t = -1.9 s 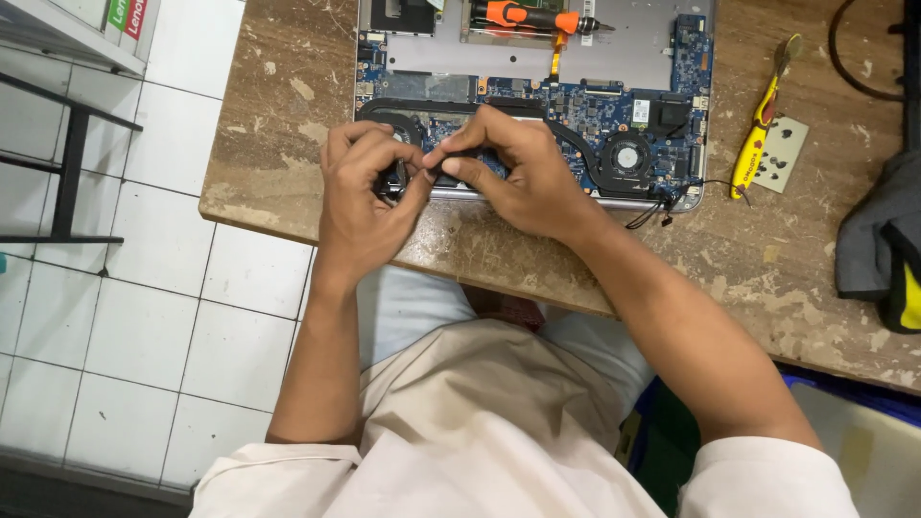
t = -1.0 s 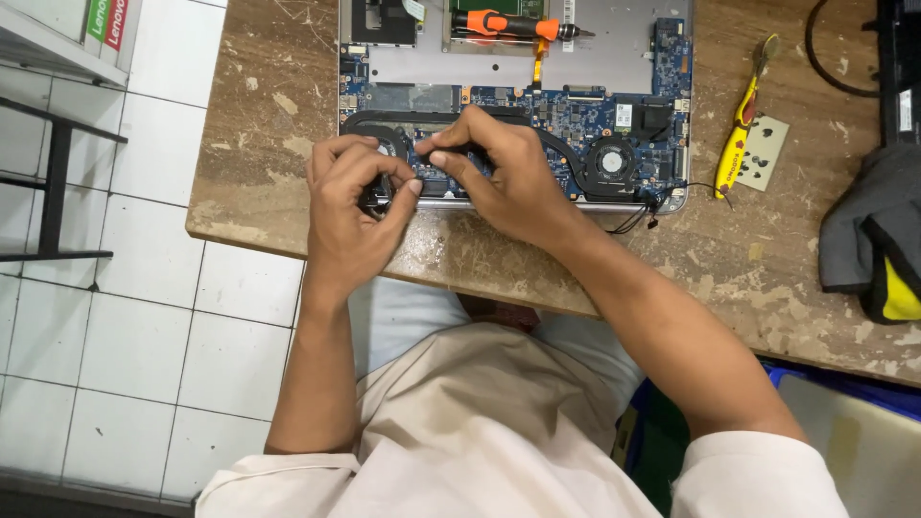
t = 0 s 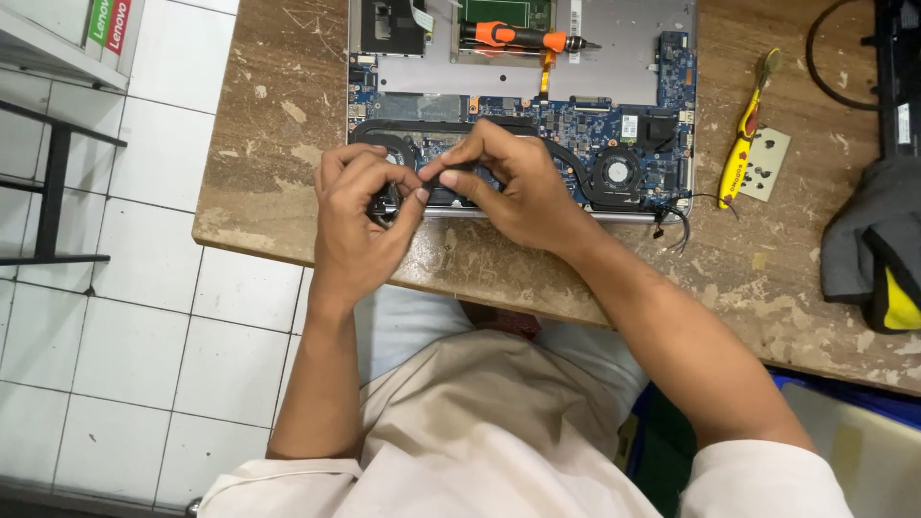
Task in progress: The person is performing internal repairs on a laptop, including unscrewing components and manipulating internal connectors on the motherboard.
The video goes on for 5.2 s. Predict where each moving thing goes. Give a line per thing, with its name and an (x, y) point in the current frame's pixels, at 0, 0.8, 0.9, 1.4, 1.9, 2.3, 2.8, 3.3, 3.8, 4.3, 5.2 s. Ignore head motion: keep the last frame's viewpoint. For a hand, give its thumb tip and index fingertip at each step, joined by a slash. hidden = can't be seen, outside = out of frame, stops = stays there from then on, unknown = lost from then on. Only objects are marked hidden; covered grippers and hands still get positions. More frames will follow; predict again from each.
black tape strip: hidden (455, 171) (466, 164) (462, 163) (484, 131) (491, 109) stops
black display cable with connector: (386, 206) (385, 209) (386, 208) (387, 208) (384, 208) (387, 210) (389, 205) (395, 200) (402, 196) stops
left hand: (423, 193)/(418, 194) (422, 194)/(415, 192) (421, 195)/(415, 192) (421, 193)/(416, 192) (417, 186)/(408, 188) (412, 185)/(406, 187) (414, 179)/(409, 181) (414, 176)/(404, 171) (418, 182)/(403, 174) (420, 181)/(404, 178) (419, 180)/(399, 183)
right hand: (440, 175)/(441, 167) (438, 170)/(436, 162) (440, 178)/(438, 168) (439, 169)/(436, 164) (475, 131)/(485, 132) (445, 164)/(450, 167) (426, 176)/(426, 166) (425, 169)/(424, 164) (434, 168)/(426, 151) stops

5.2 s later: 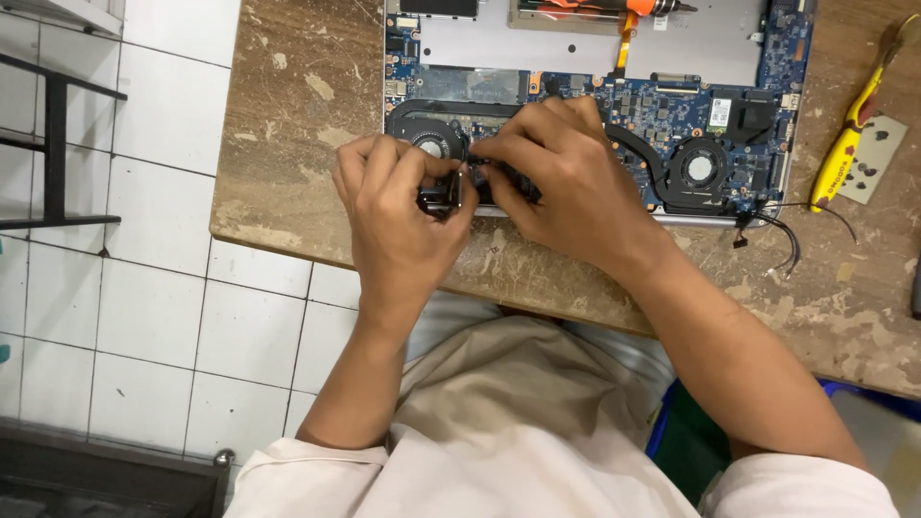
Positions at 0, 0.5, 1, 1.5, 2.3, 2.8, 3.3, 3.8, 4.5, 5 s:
orange and black screwdriver: (612, 3) (612, 3) (612, 3) (612, 3) (584, 83) (551, 121) (548, 135) (544, 161) (564, 125) (558, 132)
black display cable with connector: (450, 193) (452, 192) (456, 191) (457, 192) (454, 198) (454, 196) (455, 194) (454, 196) (450, 199) (417, 207)
left hand: (467, 174)/(446, 179) (468, 174)/(442, 186) (474, 173)/(442, 189) (473, 178)/(444, 187) (470, 177)/(445, 185) (468, 180)/(446, 184) (469, 178)/(446, 184) (473, 178)/(445, 185) (469, 181)/(450, 179) (428, 198)/(436, 171)
right hand: (485, 165)/(476, 148) (484, 164)/(478, 151) (492, 158)/(485, 148) (616, 50)/(603, 21) (522, 127)/(527, 105) (499, 149)/(505, 129) (492, 156)/(500, 137) (492, 167)/(497, 153) (504, 150)/(513, 130) (500, 151)/(508, 133)

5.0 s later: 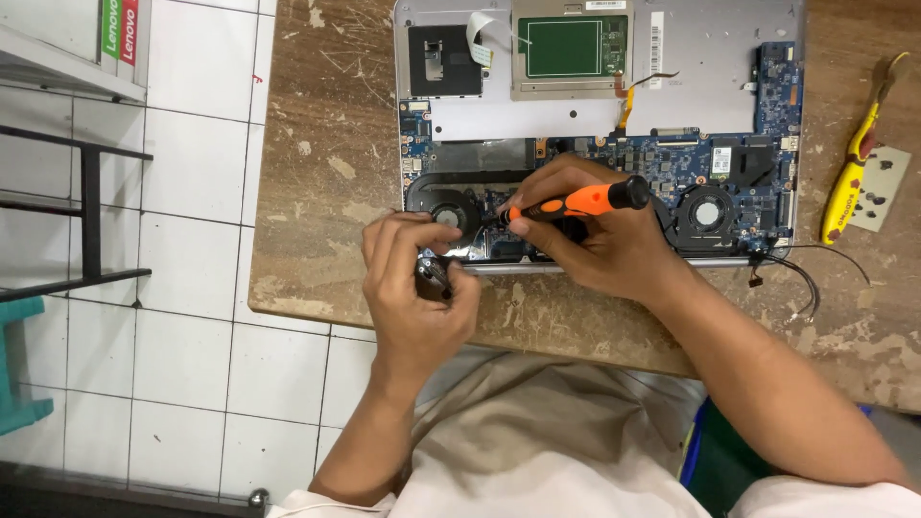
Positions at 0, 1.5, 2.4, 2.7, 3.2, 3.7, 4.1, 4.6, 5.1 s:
orange and black screwdriver: (567, 206) (536, 277) (529, 274) (530, 275) (528, 275) (529, 277) (530, 278) (526, 270) (522, 261)
black display cable with connector: (439, 276) (491, 261) (479, 256) stops
left hand: (448, 266)/(454, 242) (468, 282)/(471, 256) (471, 296)/(445, 248) (470, 295)/(445, 246) (397, 262)/(416, 211) (399, 266)/(434, 239) (440, 251)/(427, 239) (445, 252)/(454, 238) (446, 278)/(456, 269)
right hand: (513, 221)/(519, 205) (533, 252)/(521, 271) (497, 259)/(497, 242) (495, 267)/(495, 246) (496, 270)/(495, 239) (494, 267)/(494, 241) (496, 264)/(493, 237) (497, 253)/(492, 240) (508, 244)/(487, 237)

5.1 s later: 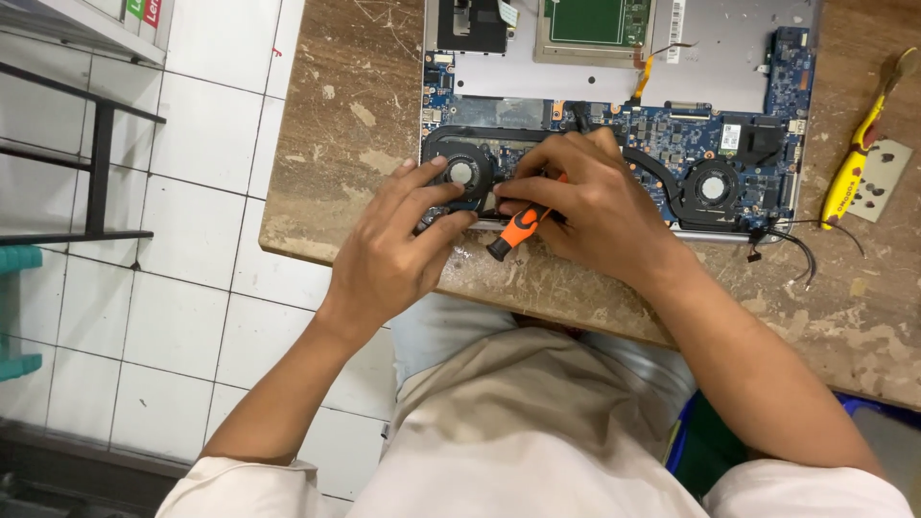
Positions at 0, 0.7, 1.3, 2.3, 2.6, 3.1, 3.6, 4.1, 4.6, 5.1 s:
orange and black screwdriver: (531, 216) (536, 195) (525, 188) (526, 199) (528, 212) (541, 219) (582, 200) (592, 198) stops
left hand: (456, 225)/(466, 217) (461, 223)/(487, 206) (478, 221)/(483, 206) (489, 228)/(490, 206) (485, 230)/(489, 214) (480, 238)/(484, 208) (481, 237)/(491, 195) (487, 236)/(489, 191) (421, 178)/(425, 127) (427, 184)/(447, 142)
right hand: (518, 201)/(499, 190) (540, 185)/(508, 175) (506, 192)/(495, 181) (521, 206)/(501, 192) (525, 214)/(509, 192) (537, 222)/(508, 185) (594, 194)/(555, 176) (595, 185)/(549, 165) (587, 187)/(553, 173) (595, 186)/(556, 170)

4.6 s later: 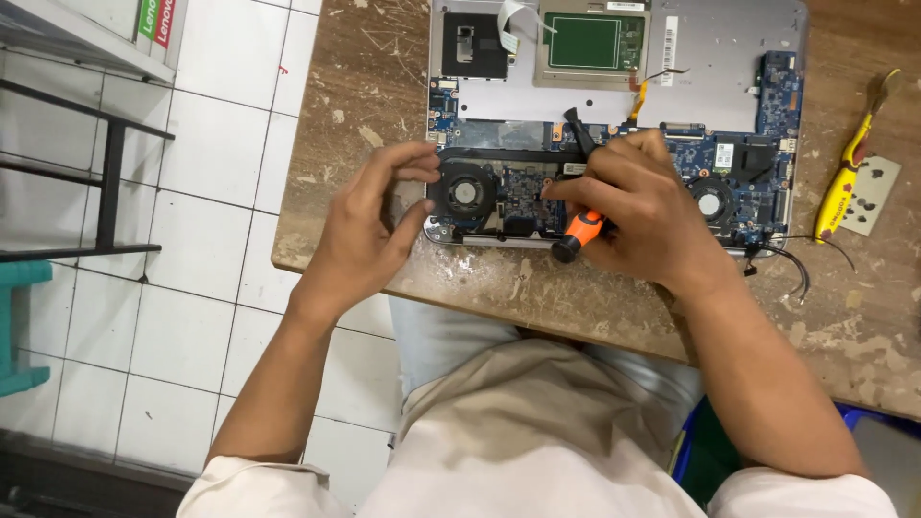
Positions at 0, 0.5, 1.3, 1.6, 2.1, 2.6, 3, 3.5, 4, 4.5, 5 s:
orange and black screwdriver: (591, 219) (593, 213) (583, 217) (576, 208) (571, 181) (582, 170) (590, 168) (591, 166) (626, 137) (590, 161) (616, 161)
left hand: (427, 201)/(431, 154) (432, 206)/(451, 167) (433, 215)/(462, 162) (428, 203)/(468, 179) (437, 215)/(455, 174) (526, 258)/(503, 185) (541, 263)/(503, 175) (539, 263)/(502, 174) (542, 262)/(504, 173) (538, 254)/(507, 175) (538, 253)/(508, 178)
right hand: (586, 207)/(553, 194) (594, 205)/(556, 191) (578, 205)/(548, 195) (571, 211)/(545, 177) (581, 185)/(554, 153) (595, 178)/(571, 139) (604, 175)/(583, 142) (607, 174)/(582, 145) (631, 154)/(615, 124) (594, 160)/(587, 125) (604, 164)/(608, 146)

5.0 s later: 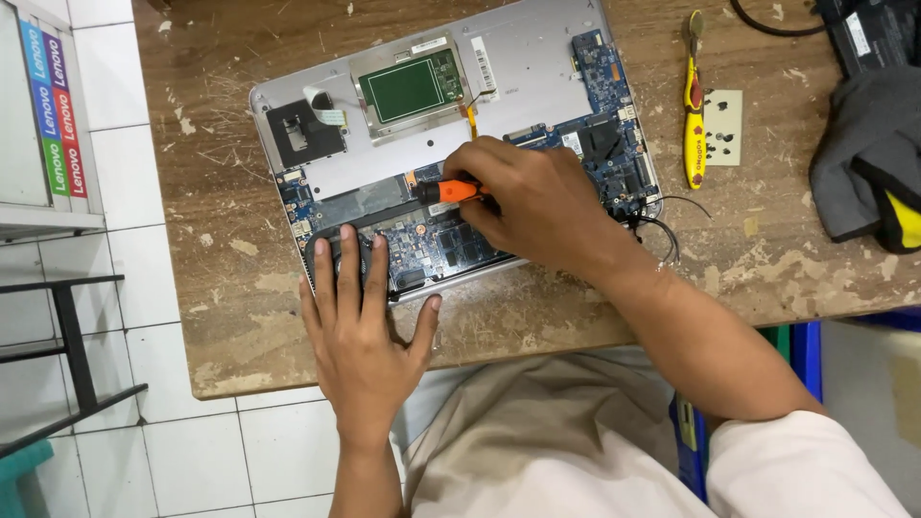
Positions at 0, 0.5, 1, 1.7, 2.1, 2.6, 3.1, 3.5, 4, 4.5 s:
orange and black screwdriver: (471, 190) (465, 212) (480, 190) (497, 166) (504, 172) (518, 154) (508, 160) (515, 154) (509, 164) (545, 154)
left hand: (437, 297)/(380, 240) (435, 299)/(381, 241) (435, 298)/(382, 243) (431, 296)/(385, 242) (423, 289)/(385, 227) (330, 261)/(302, 210) (328, 279)/(329, 222) (335, 313)/(335, 255) (343, 315)/(338, 255) (358, 307)/(342, 257)
right hand: (463, 195)/(455, 180) (460, 207)/(446, 199) (463, 184)/(461, 180) (491, 167)/(487, 163) (492, 173)/(479, 170) (510, 161)/(496, 149) (508, 168)/(491, 157) (508, 164)/(494, 151) (516, 168)/(501, 160) (550, 153)/(536, 146)

